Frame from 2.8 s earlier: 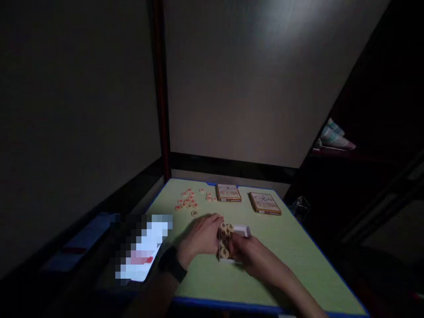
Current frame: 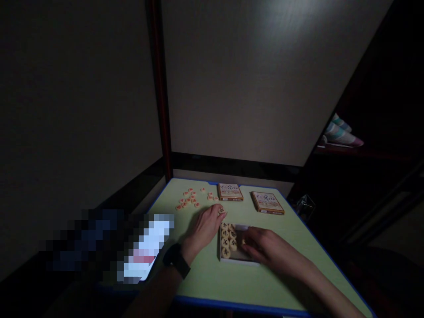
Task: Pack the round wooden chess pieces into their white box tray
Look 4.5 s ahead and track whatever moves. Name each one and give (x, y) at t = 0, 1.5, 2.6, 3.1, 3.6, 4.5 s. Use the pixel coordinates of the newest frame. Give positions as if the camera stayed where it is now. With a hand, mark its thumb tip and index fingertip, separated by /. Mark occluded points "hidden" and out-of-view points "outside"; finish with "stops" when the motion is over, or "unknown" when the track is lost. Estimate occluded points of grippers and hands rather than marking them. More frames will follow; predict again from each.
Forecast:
round wooden chess piece with black character: (243, 241) (232, 223) (235, 236) (236, 235) (233, 234) (232, 234)
left hand: (221, 214)/(221, 211) (233, 228)/(236, 226) (219, 225)/(224, 226) (219, 225)/(225, 225) (220, 225)/(225, 225) (208, 217)/(211, 215)
right hand: (244, 245)/(245, 248) (230, 221)/(234, 219) (238, 247)/(235, 246) (245, 234)/(242, 233) (241, 235)/(235, 231) (225, 218)/(219, 214)

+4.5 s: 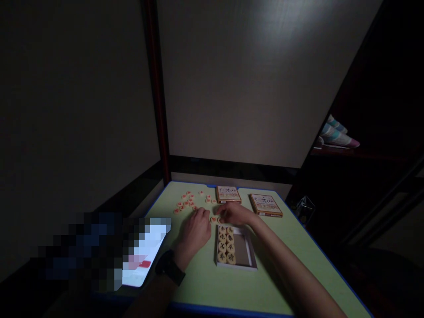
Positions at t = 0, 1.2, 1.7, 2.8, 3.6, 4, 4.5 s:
left hand: (205, 220)/(209, 218) (197, 216)/(197, 214) (193, 220)/(197, 217) (207, 218)/(210, 214) (217, 216)/(223, 217) (220, 216)/(226, 216) (223, 220)/(228, 223)
right hand: (223, 221)/(216, 218) (214, 211)/(209, 209) (200, 194)/(197, 197) (183, 197)/(185, 192) (241, 232)/(232, 229) (243, 236)/(235, 235) (246, 239)/(236, 237)

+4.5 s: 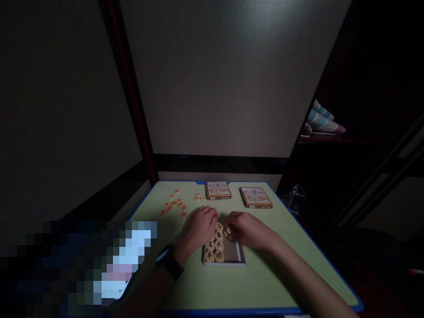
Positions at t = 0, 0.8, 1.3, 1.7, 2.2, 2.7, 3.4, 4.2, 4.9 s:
round wooden chess piece with red character: (228, 231) (237, 217) (228, 229) (225, 229) (226, 230) (226, 230) hidden hidden hidden
round wooden chess piece with red character: hidden (228, 233) (219, 211) (219, 209) (223, 214) (225, 220) (227, 228) stops
left hand: (212, 217)/(218, 220) (231, 237)/(230, 234) (219, 211)/(220, 211) (219, 213)/(221, 209) (223, 219)/(224, 209) (229, 227)/(229, 215) (214, 217)/(221, 212) (215, 220)/(221, 222) (209, 213)/(215, 214)
right hand: (236, 235)/(226, 233) (245, 222)/(238, 223) (234, 233)/(229, 234) (232, 232)/(226, 228) (230, 223)/(221, 211) (227, 227)/(219, 222) (231, 234)/(223, 230) (233, 233)/(224, 227) (233, 233)/(225, 226)

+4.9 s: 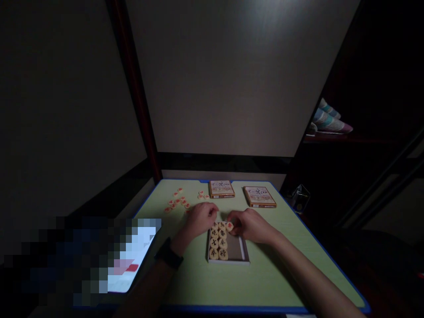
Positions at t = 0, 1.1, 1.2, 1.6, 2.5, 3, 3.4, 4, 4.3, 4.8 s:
left hand: (212, 211)/(218, 212) (168, 205)/(171, 200) (166, 209)/(169, 203) (175, 212)/(180, 206) (179, 198)/(185, 194) (185, 197)/(187, 196) (180, 195)/(180, 198) (179, 201)/(182, 200) (190, 194)/(191, 196) (200, 195)/(203, 197)
right hand: (236, 231)/(228, 224) (238, 212)/(235, 214) (238, 212)/(235, 214) (238, 213)/(235, 216) (238, 213)/(235, 215) (237, 214)/(235, 218) (237, 211)/(236, 214) stops

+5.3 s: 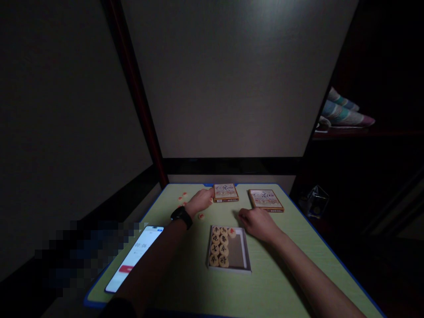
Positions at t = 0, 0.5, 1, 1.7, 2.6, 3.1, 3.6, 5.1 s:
round wooden chess piece with red character: hidden hidden (228, 208) (230, 218) (232, 218) (233, 224) (233, 230) hidden
round wooden chess piece: hidden hidden (241, 210) (238, 239) hidden hidden (239, 231) hidden
left hand: (209, 200)/(214, 197) (233, 210)/(228, 204) (228, 211)/(227, 203) (231, 222)/(235, 217) (231, 224)/(236, 217) (240, 228)/(241, 213) (235, 236)/(237, 227) (183, 206)/(190, 202)
right hand: (241, 216)/(242, 220) (234, 214)/(230, 202) (244, 214)/(238, 210) (245, 238)/(240, 240) (244, 233)/(238, 236) (240, 229)/(232, 225) (243, 233)/(237, 235) (239, 225)/(239, 233)

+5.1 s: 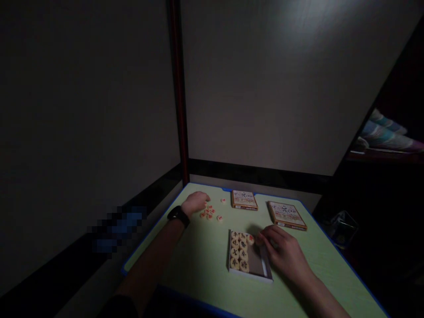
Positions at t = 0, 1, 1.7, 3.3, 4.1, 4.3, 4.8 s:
round wooden chess piece with red character: hidden hidden hidden (245, 207) (243, 211) (245, 216) hidden
left hand: (203, 205)/(209, 203) (200, 208)/(203, 210) (210, 208)/(215, 208) (253, 210)/(246, 207) (245, 208)/(245, 209) (248, 209)/(249, 213) (255, 219)/(250, 214)
right hand: (261, 234)/(260, 242) (259, 236)/(259, 243) (259, 236)/(259, 244) (250, 214)/(246, 205) (251, 216)/(248, 211) (249, 219)/(246, 213) (251, 222)/(244, 214)

